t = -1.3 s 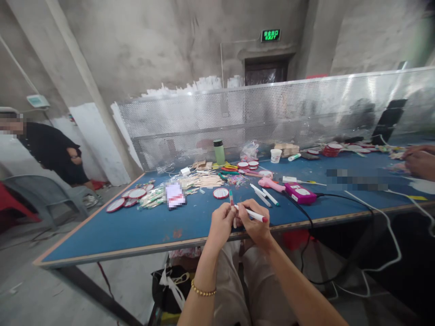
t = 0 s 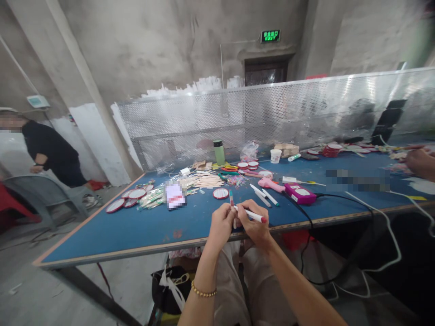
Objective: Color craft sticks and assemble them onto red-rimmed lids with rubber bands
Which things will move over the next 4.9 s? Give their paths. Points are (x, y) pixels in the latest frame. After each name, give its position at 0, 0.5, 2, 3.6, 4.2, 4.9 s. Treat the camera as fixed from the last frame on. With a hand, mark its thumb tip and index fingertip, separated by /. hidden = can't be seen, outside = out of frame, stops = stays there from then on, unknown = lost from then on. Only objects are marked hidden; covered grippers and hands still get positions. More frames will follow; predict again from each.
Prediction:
white marker with red end: (251, 214) (251, 214) (260, 202) (260, 202) (260, 202) hidden
white marker with black end: (262, 198) (262, 198) (257, 191) (267, 174) (270, 190) (258, 197)
left hand: (237, 207)/(235, 217) (237, 207)/(236, 217) (239, 205)/(236, 211) (239, 205)/(236, 212) (235, 205)/(231, 205) (240, 201)/(238, 205)
right hand: (240, 205)/(238, 213) (240, 205)/(238, 212) (260, 190)/(256, 189) (266, 185)/(260, 184) (275, 186)/(265, 185) (247, 191)/(246, 194)

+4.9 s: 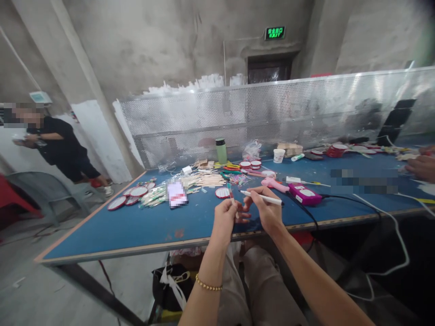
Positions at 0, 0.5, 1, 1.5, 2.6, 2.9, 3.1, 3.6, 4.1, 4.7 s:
white marker with black end: (262, 197) (260, 211) stops
left hand: (244, 201)/(241, 205) (247, 204)/(242, 211) (248, 205)/(241, 215) stops
right hand: (251, 192)/(250, 195) (243, 202)/(243, 207) stops

